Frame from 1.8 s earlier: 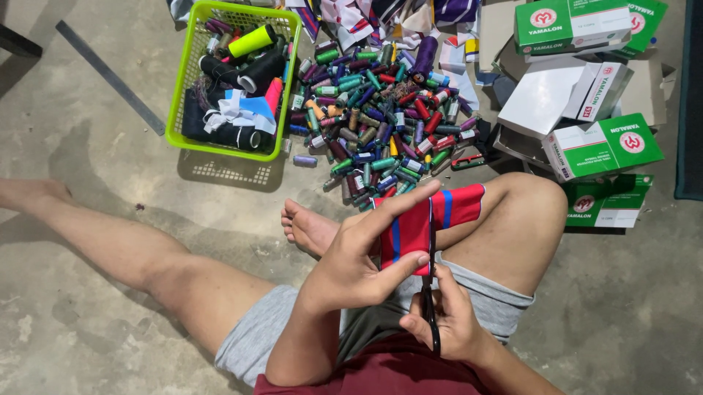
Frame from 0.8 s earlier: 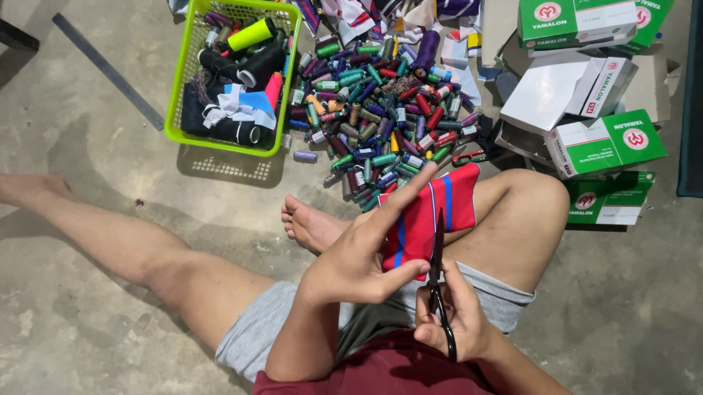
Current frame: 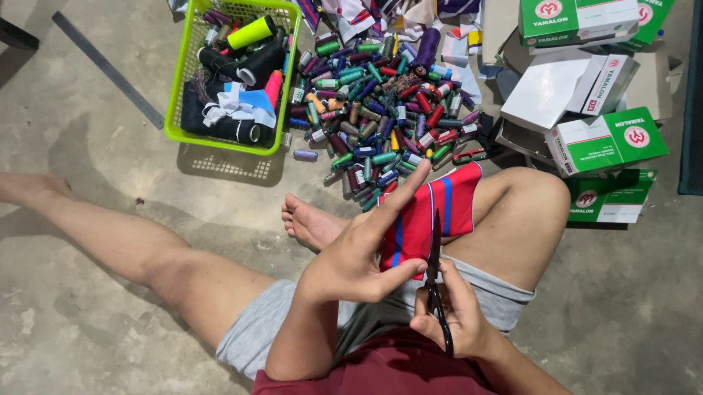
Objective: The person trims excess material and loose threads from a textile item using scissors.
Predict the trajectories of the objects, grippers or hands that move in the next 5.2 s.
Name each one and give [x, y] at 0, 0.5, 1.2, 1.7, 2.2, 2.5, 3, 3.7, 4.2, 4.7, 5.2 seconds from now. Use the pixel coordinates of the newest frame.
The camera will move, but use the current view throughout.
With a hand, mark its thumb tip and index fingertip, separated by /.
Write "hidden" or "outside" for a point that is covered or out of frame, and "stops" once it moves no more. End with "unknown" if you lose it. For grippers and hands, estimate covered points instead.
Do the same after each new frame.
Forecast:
red fabric piece with blue stripes: [425, 216] [425, 217] [404, 209] [394, 227] [396, 244] [401, 260] [400, 263] [393, 255] stops
black scissors: [433, 284] [432, 280] [423, 275] [413, 280] [414, 294] [417, 302] [418, 310] [413, 303] [413, 301] [416, 308] [413, 310]
left hand: [424, 262]/[421, 171] [423, 264]/[419, 175] [412, 230]/[420, 191] [404, 250]/[407, 201] [406, 267]/[409, 214] [414, 290]/[413, 224] [412, 295]/[413, 225] [405, 283]/[405, 220] [404, 282]/[406, 220] [406, 294]/[406, 225] [403, 302]/[393, 216]
right hand: [412, 321]/[415, 268] [405, 313]/[413, 268] [403, 319]/[404, 264] [397, 321]/[398, 269] [397, 338]/[397, 280] [401, 348]/[404, 291] [400, 354]/[396, 296] [394, 340]/[393, 290] [394, 335]/[395, 289] [400, 355]/[401, 299] [398, 361]/[396, 296]

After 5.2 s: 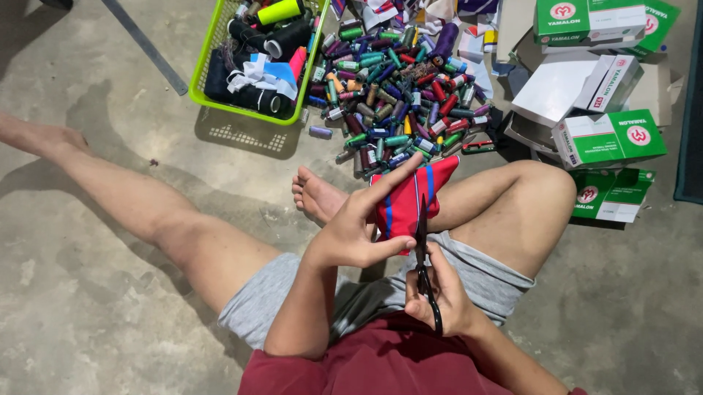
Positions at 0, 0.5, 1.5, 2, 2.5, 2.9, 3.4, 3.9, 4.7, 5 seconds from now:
left hand: [417, 242]/[414, 159] [417, 244]/[417, 162] [419, 245]/[417, 163] [416, 221]/[420, 168] [412, 221]/[417, 167] [417, 227]/[420, 167] [417, 230]/[420, 168] [414, 230]/[420, 168] stops
right hand: [405, 308]/[405, 254] [404, 309]/[403, 257] [400, 299]/[404, 255] [402, 303]/[401, 251] [401, 306]/[399, 252] [403, 307]/[404, 250] [400, 304]/[403, 248] [398, 299]/[405, 251] [397, 294]/[403, 250] [396, 291]/[403, 249]

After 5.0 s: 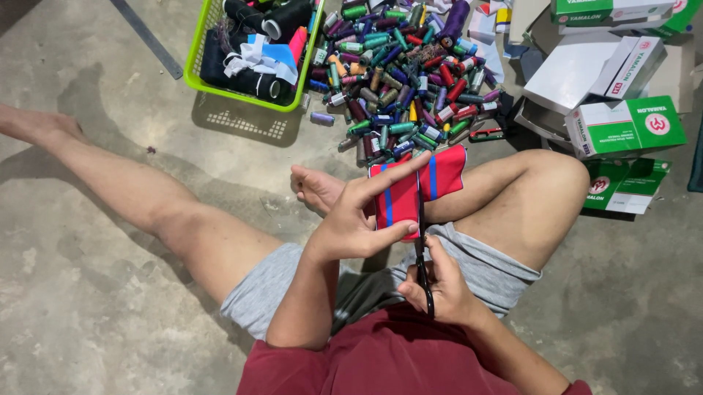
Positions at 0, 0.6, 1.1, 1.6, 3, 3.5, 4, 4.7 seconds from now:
red fabric piece with blue stripes: [413, 188] [412, 191] [415, 193] [416, 192] [414, 182] [399, 177] [404, 179] [413, 186]
left hand: [417, 223]/[421, 158] [419, 222]/[422, 159] [423, 234]/[427, 163] [422, 235]/[426, 159] [418, 208]/[430, 155] [405, 175]/[411, 145] [415, 199]/[420, 157] [419, 209]/[423, 150]
right hand: [399, 287]/[407, 242] [403, 302]/[407, 245] [403, 300]/[407, 244] [403, 300]/[410, 251] [406, 294]/[403, 236] [411, 300]/[400, 243] [413, 300]/[403, 241] [414, 294]/[404, 241]

